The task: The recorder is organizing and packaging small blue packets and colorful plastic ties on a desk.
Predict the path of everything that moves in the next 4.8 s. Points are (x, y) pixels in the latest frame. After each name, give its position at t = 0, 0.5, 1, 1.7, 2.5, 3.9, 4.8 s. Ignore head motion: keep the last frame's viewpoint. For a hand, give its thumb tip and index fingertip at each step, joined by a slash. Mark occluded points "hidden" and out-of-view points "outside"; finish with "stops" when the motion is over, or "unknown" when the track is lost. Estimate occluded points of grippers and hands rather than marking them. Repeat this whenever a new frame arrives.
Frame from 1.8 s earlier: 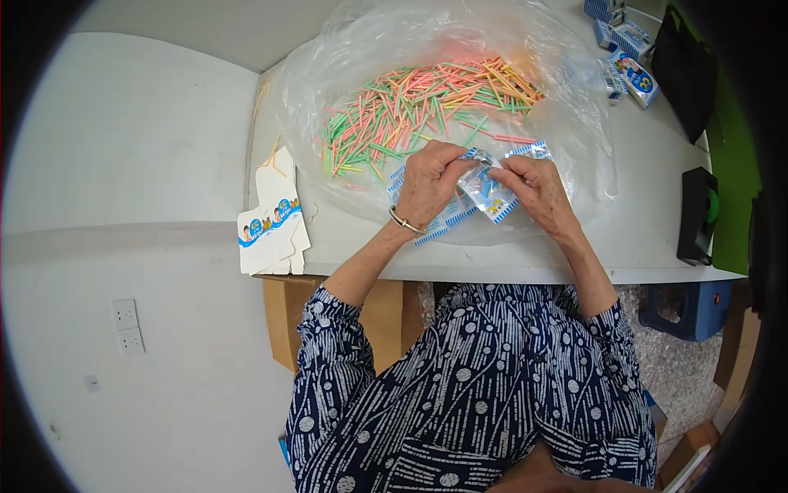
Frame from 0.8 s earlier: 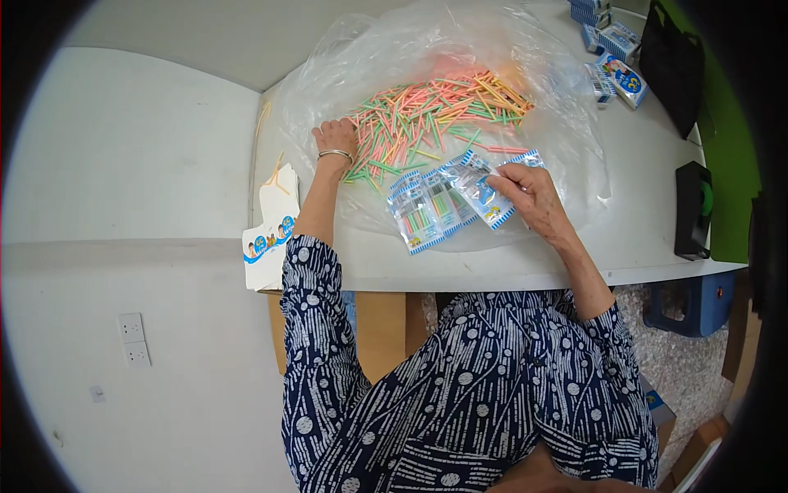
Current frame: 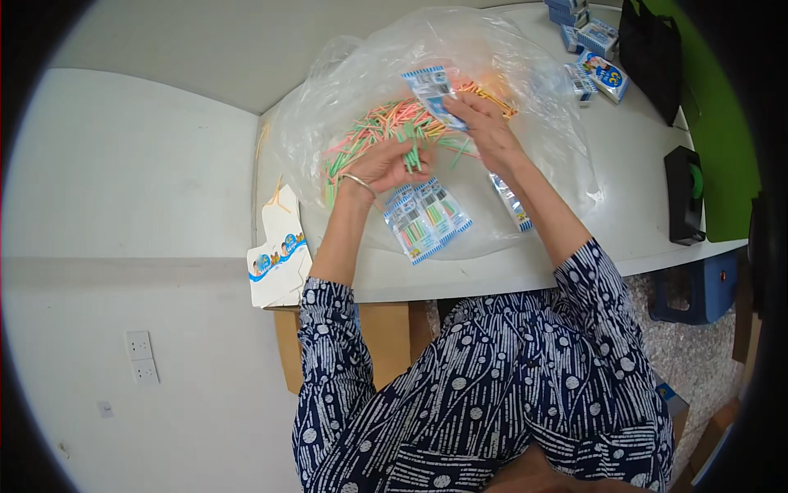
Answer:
blue striped foil packet: (435, 97) (423, 106) (459, 154) (462, 180) (470, 179) (446, 164) (455, 184)
bunch of colorful plastic sticks: (410, 149) (444, 156) (391, 120) (421, 129) (422, 146) (450, 168) (457, 189)
left hand: (412, 141)/(423, 145) (452, 139)/(460, 141) (395, 104)/(415, 105) (439, 125)/(452, 134) (433, 136)/(457, 139) (427, 150)/(417, 126) (451, 176)/(443, 145)
right hand: (446, 103)/(441, 110) (433, 105)/(427, 112) (472, 156)/(472, 167) (468, 180)/(466, 187) (472, 179)/(471, 189) (458, 160)/(452, 164) (455, 193)/(450, 191)

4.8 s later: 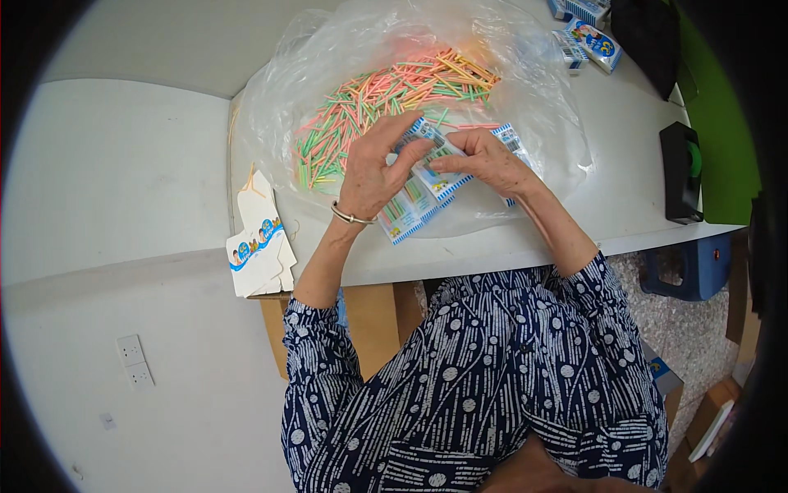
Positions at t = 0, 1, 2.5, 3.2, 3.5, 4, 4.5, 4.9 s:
blue striped foil packet: (432, 159) (418, 174) (360, 204) stops
blue striped foil packet: (511, 147) (511, 147) (472, 175) (462, 170) (462, 168) (461, 145) (448, 83) (438, 81)
bunch of colorful plastic sticks: (435, 164) (425, 180) hidden (381, 208) (381, 208) (381, 208) hidden hidden
bunch of colorful plastic sticks: hidden hidden hidden hidden hidden (316, 106) (400, 82) (393, 89)
left hand: (427, 151)/(417, 117) (417, 165)/(410, 132) (449, 159)/(448, 148) (333, 144)/(321, 131) (331, 136)/(324, 126) (324, 112)/(320, 120) (414, 81)/(413, 83) (406, 80)/(412, 83)
right hand: (433, 169)/(428, 166) (441, 183)/(447, 176) (475, 161)/(472, 159) (468, 157)/(484, 165) (467, 157)/(481, 166) (467, 136)/(470, 152) (445, 82)/(432, 78) (442, 77)/(433, 75)

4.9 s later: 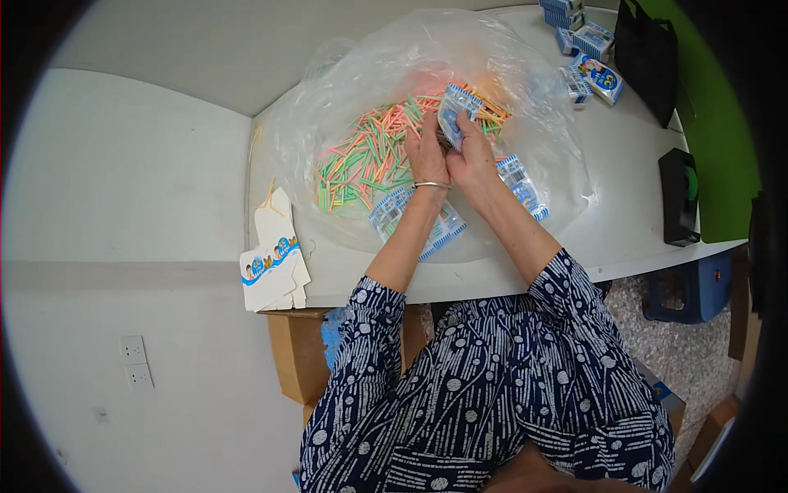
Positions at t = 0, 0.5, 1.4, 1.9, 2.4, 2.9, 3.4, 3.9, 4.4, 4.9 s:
blue striped foil packet: (457, 116) (440, 123) (453, 164) (442, 158) (438, 149) (445, 148) (440, 158) (445, 167) (401, 224) (391, 225)
bunch of colorful plastic sticks: (416, 121) (380, 115) (401, 122) (417, 134) (438, 155) (445, 158) (441, 163) (447, 173) (400, 229) hidden
left hand: (428, 113)/(434, 116) (378, 96)/(391, 98) (412, 112)/(440, 117) (409, 115)/(427, 109) (406, 107)/(418, 98) (432, 134)/(423, 106) (442, 150)/(430, 114) (447, 160)/(436, 123) (394, 217)/(390, 183) (474, 189)/(467, 165)
right hand: (461, 112)/(453, 109) (452, 113)/(447, 114) (458, 160)/(451, 167) (447, 150)/(437, 155) (444, 140)/(433, 141) (451, 139)/(439, 137) (446, 173)/(442, 176) (448, 182)/(444, 185) (501, 190)/(516, 186) (522, 186)/(527, 177)

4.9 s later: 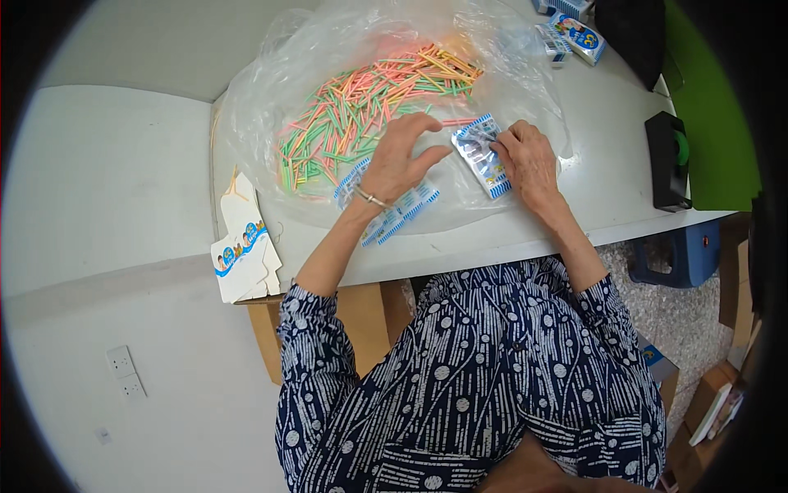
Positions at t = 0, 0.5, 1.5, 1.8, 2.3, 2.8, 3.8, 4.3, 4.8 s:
blue striped foil packet: (484, 157) (452, 158) (415, 167) (414, 166) (424, 162) (432, 163) (418, 164) (396, 96) (385, 68)
bunch of colorful plastic sticks: hidden hidden hidden hidden hidden hidden (326, 129) (307, 112) (352, 98)
large clear plastic bag: (394, 108) (394, 108) (394, 108) (381, 117) (390, 105) stops
left hand: (445, 154)/(436, 129) (452, 142)/(451, 137) (286, 184)/(264, 167) (279, 183)/(271, 180) (294, 90)/(294, 93) (248, 163)/(244, 160) (337, 136)/(324, 142) (306, 98)/(317, 101) (373, 79)/(364, 73)
right hand: (497, 148)/(503, 139) (475, 150)/(475, 137) (447, 155)/(466, 165) (445, 156)/(467, 166) (445, 159)/(465, 165) (441, 162)/(457, 167) (441, 157)/(460, 165) (411, 98)/(400, 107) (398, 73)/(385, 74)

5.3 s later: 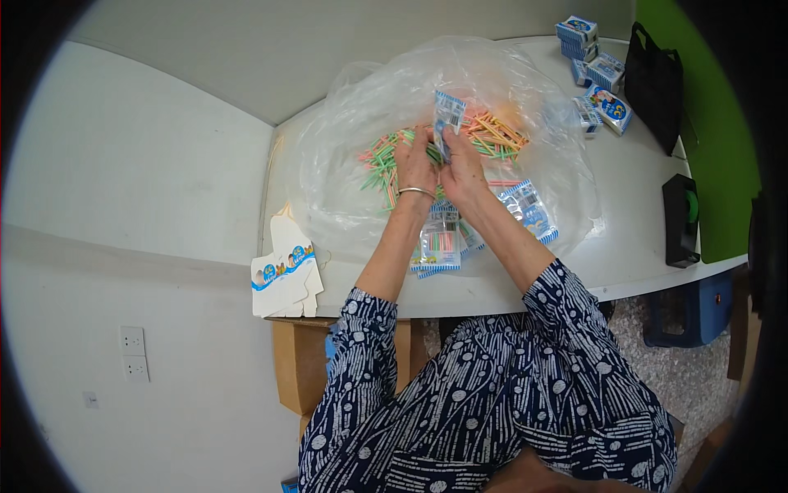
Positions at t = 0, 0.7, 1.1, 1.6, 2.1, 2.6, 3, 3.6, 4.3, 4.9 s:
blue striped foil packet: (447, 123) (453, 184) (462, 191) (457, 186) (492, 169) (504, 164) (483, 193) (478, 194) (473, 207) (470, 227)
bunch of colorful plastic sticks: (421, 147) (402, 141) (422, 158) (460, 192) (499, 174) (504, 170) (485, 199) (477, 200) (470, 213) (463, 231)
yellow plastic stick: hidden hidden hidden hidden hidden (449, 178) (446, 134) (476, 196) hidden hidden
left hand: (420, 126)/(425, 127) (387, 115)/(408, 126) (419, 134)/(451, 143) (448, 172)/(440, 144) (451, 167)/(452, 155) (447, 176)/(443, 171) (444, 127)/(433, 112) (476, 182)/(461, 157) (472, 199)/(458, 166) (473, 210)/(467, 191)
right hand: (449, 125)/(439, 124) (463, 184)/(457, 192) (469, 191)/(458, 198) (471, 187)/(457, 187) (499, 187)/(492, 189) (506, 181)/(497, 178) (488, 207)/(479, 205) (483, 212)/(470, 202) (477, 220)/(467, 218) (469, 234)/(475, 244)

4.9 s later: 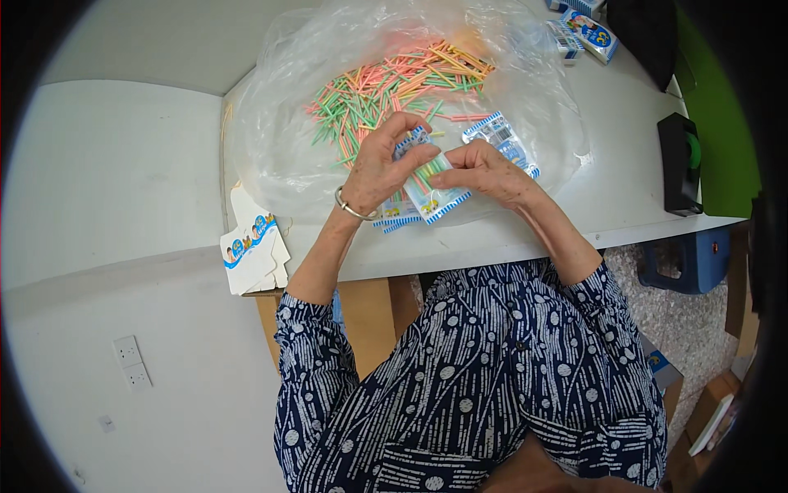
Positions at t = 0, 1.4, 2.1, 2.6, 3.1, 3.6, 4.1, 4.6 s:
blue striped foil packet: (428, 176) (399, 201) stops
blue striped foil packet: (502, 144) (497, 154) (468, 145) (478, 156) (460, 164) (452, 160) (452, 160) (453, 147)
bunch of colorful plastic sticks: (428, 176) hidden hidden hidden hidden (405, 194) stops
bunch of colorful plastic sticks: hidden hidden hidden hidden hidden hidden (342, 125) (319, 112)
left hand: (435, 152)/(427, 132) (470, 143)/(459, 119) (453, 137)/(453, 130) (467, 132)/(460, 110) (442, 150)/(441, 142) (369, 143)/(339, 146) (364, 135)/(340, 138) (326, 124)/(316, 132)
right hand: (434, 181)/(443, 191) (511, 139)/(514, 131) (481, 139)/(476, 134) (496, 136)/(494, 126) (464, 158)/(485, 162) (462, 156)/(484, 162) (461, 155)/(484, 161) (465, 142)/(481, 160)

